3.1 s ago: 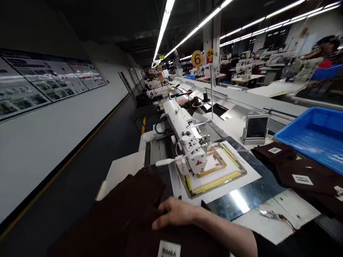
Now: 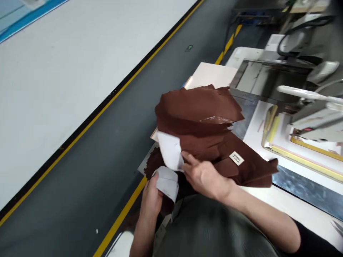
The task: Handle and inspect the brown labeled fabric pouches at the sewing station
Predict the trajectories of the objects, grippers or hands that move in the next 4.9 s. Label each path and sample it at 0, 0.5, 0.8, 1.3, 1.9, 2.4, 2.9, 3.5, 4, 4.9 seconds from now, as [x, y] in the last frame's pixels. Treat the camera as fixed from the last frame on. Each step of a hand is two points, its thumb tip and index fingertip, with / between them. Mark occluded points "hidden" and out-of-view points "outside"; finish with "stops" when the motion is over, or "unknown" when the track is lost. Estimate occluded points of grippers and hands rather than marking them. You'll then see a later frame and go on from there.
brown fabric panel with labeled pocket: [242, 163] [242, 163] [242, 163] [242, 163] [227, 152] [316, 174] outside [319, 184] outside outside
brown fabric piece with white lining: [170, 168] [163, 182] [140, 201] [152, 171] [167, 160] hidden hidden hidden hidden hidden
left hand: [158, 173]/[161, 172] [157, 188]/[162, 188] [128, 203]/[129, 203] [170, 169]/[166, 166] [179, 159]/[179, 160] [244, 143]/[235, 142] [320, 166]/[303, 141] [308, 148]/[304, 153] [313, 140]/[308, 149] outside/[319, 142]
right hand: [189, 175]/[182, 173] [166, 204]/[161, 196] [165, 202]/[164, 196] [185, 187]/[183, 184] [253, 155]/[258, 149] outside outside outside outside outside

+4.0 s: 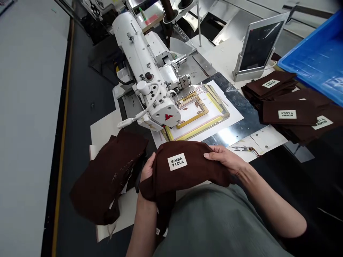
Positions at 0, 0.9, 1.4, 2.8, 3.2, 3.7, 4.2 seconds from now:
brown fabric panel with labeled pocket: [183, 167] [186, 164] [189, 167] [190, 168] [184, 175] [181, 181] [180, 182]
left hand: [157, 152]/[171, 150] [155, 153]/[162, 149] [156, 160]/[161, 167] [168, 172]/[168, 161] [162, 170]/[162, 161] [158, 175]/[155, 162] [156, 177]/[151, 164]
right hand: [206, 156]/[201, 153] [212, 152]/[205, 148] [211, 153]/[204, 148] [209, 148]/[213, 154] [210, 149]/[213, 157] [205, 151]/[206, 158] [202, 153]/[205, 160]

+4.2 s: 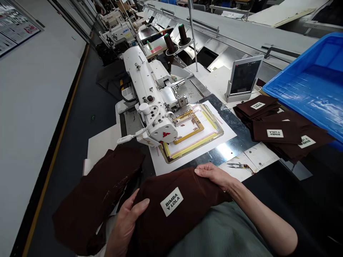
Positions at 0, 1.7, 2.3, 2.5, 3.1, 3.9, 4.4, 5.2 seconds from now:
brown fabric panel with labeled pocket: [175, 202] [158, 201] [157, 219] [158, 216] [143, 219] [150, 218] [153, 217] [154, 209]
left hand: [151, 197]/[147, 183] [147, 197]/[140, 182] [137, 207]/[144, 195] [141, 204]/[144, 193] [122, 213]/[119, 205] [134, 213]/[128, 198] [137, 216]/[134, 200] [138, 216]/[138, 206]
right hand: [197, 171]/[200, 178] [121, 192]/[128, 195] [176, 183]/[172, 176] [166, 193]/[175, 201] [169, 207]/[172, 211] [175, 189]/[182, 201] [175, 195]/[180, 200] [179, 190]/[182, 194]

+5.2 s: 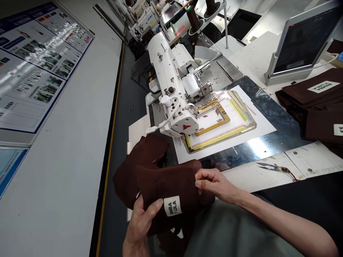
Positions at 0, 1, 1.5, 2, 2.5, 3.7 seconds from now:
brown fabric panel with labeled pocket: [173, 194] [174, 197] [165, 202] [164, 198] [161, 193] [164, 190]
left hand: [160, 197]/[160, 188] [158, 208]/[160, 201] [148, 222]/[148, 210] [146, 226]/[140, 239] [141, 200]/[142, 183] [171, 187]/[162, 180]
right hand: [196, 184]/[198, 187] [194, 168]/[198, 175] [187, 164]/[185, 170] [184, 165]/[181, 171] [185, 175]/[187, 182] [199, 180]/[205, 183]

